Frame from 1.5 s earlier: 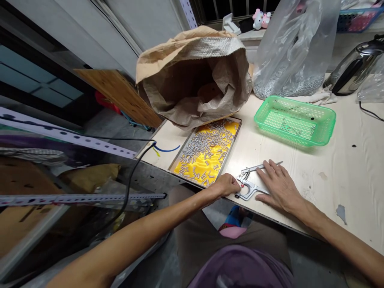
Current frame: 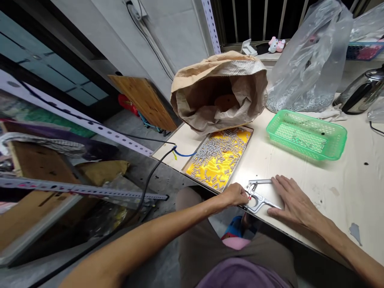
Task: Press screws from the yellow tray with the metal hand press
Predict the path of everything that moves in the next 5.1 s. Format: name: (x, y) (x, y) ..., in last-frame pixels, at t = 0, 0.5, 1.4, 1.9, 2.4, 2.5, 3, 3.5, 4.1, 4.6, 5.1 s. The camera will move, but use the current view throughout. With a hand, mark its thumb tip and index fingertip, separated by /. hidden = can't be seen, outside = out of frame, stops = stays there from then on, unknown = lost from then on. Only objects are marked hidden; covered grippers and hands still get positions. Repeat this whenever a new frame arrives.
metal hand press: (261, 196) (261, 196) (264, 192) (261, 190) (258, 187) (258, 192) (264, 190) (259, 188) (256, 197) (247, 196) (255, 193)
small silver screw: hidden hidden hidden hidden hidden hidden hidden hidden hidden (229, 187) (244, 192)
left hand: (245, 202)/(246, 204) (246, 202)/(245, 204) (273, 201)/(272, 193) unknown
right hand: (267, 206)/(271, 178) (270, 204)/(274, 180) (272, 205)/(275, 194) unknown

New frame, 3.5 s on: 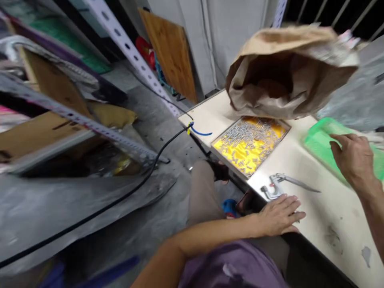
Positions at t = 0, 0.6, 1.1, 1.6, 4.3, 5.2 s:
metal hand press: (281, 187) (276, 194) (279, 193) (283, 191) hidden (286, 194)
small silver screw: hidden hidden (262, 179) (271, 188) (277, 196) (276, 196)
left hand: (300, 234)/(303, 215) (285, 228)/(288, 222) (263, 181)/(266, 179) (268, 187)/(271, 189) (277, 189)/(278, 193) (275, 195)/(275, 200)
right hand: (323, 142)/(319, 139) (255, 157)/(252, 161) (278, 175)/(279, 177) (284, 195)/(280, 191) unknown

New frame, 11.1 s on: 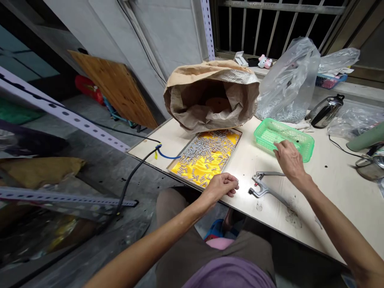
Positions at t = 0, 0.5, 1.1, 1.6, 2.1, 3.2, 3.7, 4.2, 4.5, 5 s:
metal hand press: (264, 186) (257, 187) (251, 186) (251, 186) (250, 189) (251, 188) (250, 187) (248, 187) (244, 190) (243, 186)
small silver screw: (237, 186) (246, 188) (240, 193) (240, 194) (238, 197) hidden hidden hidden hidden hidden
left hand: (238, 182)/(236, 183) (245, 186)/(245, 187) (241, 192)/(240, 194) (238, 195)/(238, 198) (238, 199)/(237, 201) (260, 196)/(256, 183) unknown
right hand: (274, 152)/(272, 153) (271, 194)/(269, 198) (264, 192)/(261, 195) (266, 193)/(261, 195) (261, 198)/(256, 171) (260, 192)/(259, 182) unknown

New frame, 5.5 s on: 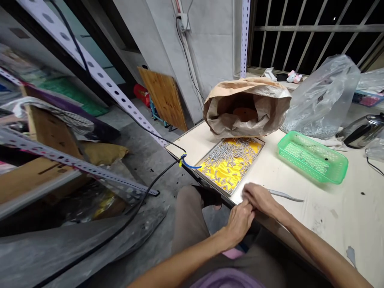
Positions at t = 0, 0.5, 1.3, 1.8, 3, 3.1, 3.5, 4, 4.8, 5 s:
metal hand press: (267, 200) (268, 206) (268, 206) (270, 206) (275, 209) (275, 207) (272, 207) (272, 206) (269, 208) (269, 208)
small silver screw: hidden hidden (229, 171) (254, 199) (259, 210) (260, 210) (261, 208) (259, 210) (257, 211) (257, 212)
left hand: (252, 212)/(254, 214) (227, 166)/(225, 168) (232, 169)/(227, 174) (251, 197)/(252, 201) (262, 210)/(256, 209) (262, 210)/(257, 209) (266, 207)/(259, 209) (257, 210)/(257, 211) (256, 214)/(255, 213) (256, 215)/(254, 214)
right hand: (248, 191)/(244, 193) (317, 153)/(315, 150) (231, 168)/(228, 173) (276, 206)/(272, 208) (279, 216)/(275, 215) (274, 213)/(269, 209) (265, 207)/(257, 204) (268, 206)/(260, 204) (265, 214)/(257, 208) (265, 216)/(257, 208)

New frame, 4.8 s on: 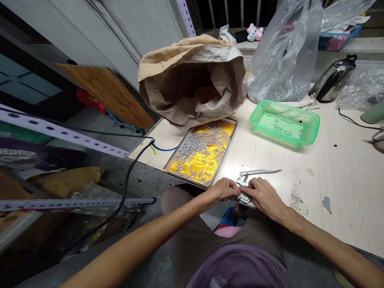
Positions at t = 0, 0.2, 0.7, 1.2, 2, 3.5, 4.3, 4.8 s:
left hand: (238, 194)/(237, 193) (238, 194)/(236, 194) (239, 193)/(236, 194) (240, 194)/(233, 195) (237, 194)/(235, 196) (235, 195)/(236, 197) (237, 195)/(237, 196) (248, 193)/(249, 179)
right hand: (248, 191)/(239, 188) (248, 193)/(238, 188) (249, 193)/(241, 186) (262, 192)/(259, 191) (265, 193)/(259, 191) (267, 170)/(264, 173) (259, 197)/(263, 170) (262, 193)/(263, 178)

